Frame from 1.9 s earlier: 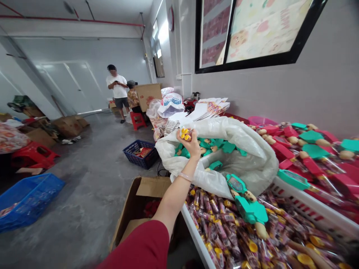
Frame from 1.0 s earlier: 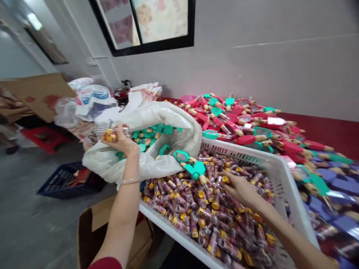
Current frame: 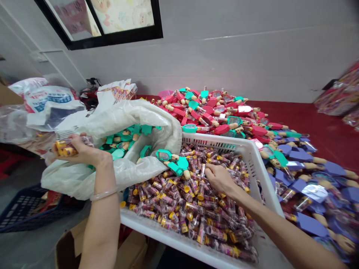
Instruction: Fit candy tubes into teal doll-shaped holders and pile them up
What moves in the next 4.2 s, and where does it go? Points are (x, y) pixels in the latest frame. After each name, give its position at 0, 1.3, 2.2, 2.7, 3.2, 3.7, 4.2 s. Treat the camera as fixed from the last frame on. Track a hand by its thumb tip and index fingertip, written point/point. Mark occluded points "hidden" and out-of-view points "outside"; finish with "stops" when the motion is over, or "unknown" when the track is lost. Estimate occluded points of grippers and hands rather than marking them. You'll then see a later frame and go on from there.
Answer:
bunch of yellow-capped candy tubes: (72, 146) (117, 136) (101, 142) (124, 139) hidden hidden hidden
teal doll-shaped holder: (164, 155) (164, 155) (164, 155) (164, 155) (162, 155) (177, 157) (186, 165)
yellow-capped candy tube: hidden hidden hidden hidden (212, 163) (201, 169) (197, 175)
left hand: (75, 142)/(56, 140) (128, 130)/(117, 127) (106, 135)/(97, 138) (133, 133)/(123, 132) (180, 157)/(183, 151) (178, 147)/(178, 148) (181, 154)/(182, 155)
right hand: (206, 168)/(209, 176) (202, 173)/(201, 170) (208, 169)/(210, 169) (209, 168)/(209, 169) (210, 167)/(210, 165) (197, 171)/(198, 168) (192, 176)/(195, 175)

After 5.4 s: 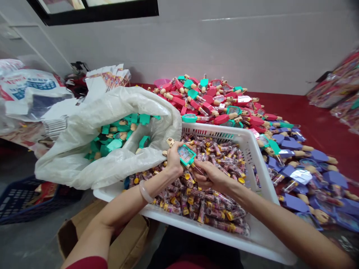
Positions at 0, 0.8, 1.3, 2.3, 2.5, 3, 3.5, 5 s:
teal doll-shaped holder: (186, 155) (218, 96) hidden hidden hidden hidden hidden hidden
teal doll-shaped holder: hidden (179, 159) (187, 149) (190, 150) (189, 150) (189, 150) (190, 151) (189, 179)
yellow-capped candy tube: hidden hidden hidden (210, 155) (211, 155) (207, 156) (205, 155) (202, 183)
left hand: (183, 142)/(186, 146) (177, 152)/(182, 146) (187, 153)/(184, 149) (190, 152)/(189, 150) (190, 152)/(189, 150) (190, 152)/(189, 149) (190, 153)/(189, 151) (196, 178)/(188, 182)
right hand: (193, 160)/(192, 176) (217, 129)/(215, 125) (229, 148)/(222, 145) (211, 154)/(212, 160) (212, 154)/(214, 161) (209, 157)/(208, 161) (207, 157)/(205, 161) (203, 180)/(202, 181)

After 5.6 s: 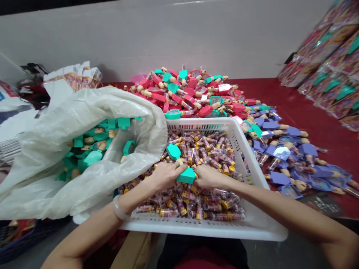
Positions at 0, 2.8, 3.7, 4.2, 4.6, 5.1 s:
teal doll-shaped holder: (174, 152) (181, 156) (184, 157) (185, 158) (185, 158) (182, 155)
left hand: (174, 177)/(186, 169) (176, 141)/(176, 144) unknown
right hand: (195, 182)/(198, 183) (190, 165)/(192, 164) (189, 162)/(192, 162) (198, 164)/(197, 164) (187, 172)/(193, 175) (184, 175)/(195, 176)

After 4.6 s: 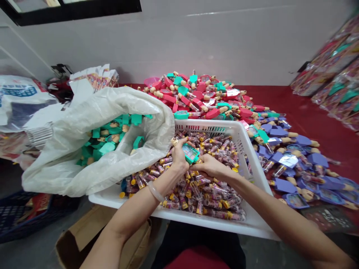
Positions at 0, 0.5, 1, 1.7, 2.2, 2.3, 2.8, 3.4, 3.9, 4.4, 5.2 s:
teal doll-shaped holder: (138, 143) (138, 143) (143, 137) (148, 129) (183, 155) (182, 158) (181, 171) (186, 174) (199, 181) (201, 80) (206, 83)
yellow-capped candy tube: hidden hidden hidden (204, 151) (199, 157) (198, 161) (197, 174) (200, 176) (213, 184) (198, 94) hidden
right hand: (192, 167)/(197, 170) (189, 169)/(199, 171) (215, 135)/(215, 133) (205, 157)/(205, 151) (197, 160)/(194, 155) (196, 162)/(193, 157) (195, 177)/(192, 170) (197, 176)/(197, 180) (209, 201)/(218, 198) (196, 113)/(193, 106) (206, 157)/(206, 154)

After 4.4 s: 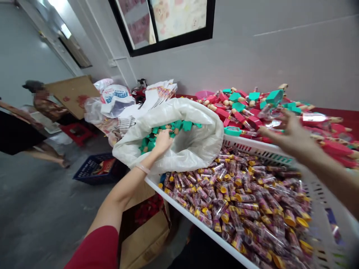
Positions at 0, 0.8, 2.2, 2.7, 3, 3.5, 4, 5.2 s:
teal doll-shaped holder: hidden (185, 121) (231, 165) (235, 172) (235, 171) (235, 168) (232, 166) (229, 163)
teal doll-shaped holder: hidden (188, 127) (225, 183) stops
yellow-capped candy tube: hidden (258, 179) (244, 180) (245, 184) (248, 185) (244, 182) stops
left hand: (172, 138)/(172, 132) (177, 125)/(176, 120) (231, 150)/(232, 155) (235, 157)/(234, 160) (234, 157)/(233, 160) (235, 152)/(237, 158) (235, 150)/(235, 156) (230, 146)/(232, 153)
right hand: (259, 130)/(256, 123) (256, 184)/(255, 180) (235, 180)/(235, 179) (242, 186)/(244, 188) (237, 182)/(242, 191) (233, 183)/(241, 190) (232, 182)/(242, 192) (240, 168)/(238, 186)

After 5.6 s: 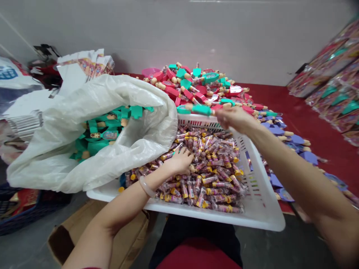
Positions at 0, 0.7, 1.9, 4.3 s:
teal doll-shaped holder: (181, 152) hidden (187, 149) hidden
right hand: (213, 113)/(215, 118) (203, 162)/(200, 155) (192, 159)/(194, 159) unknown

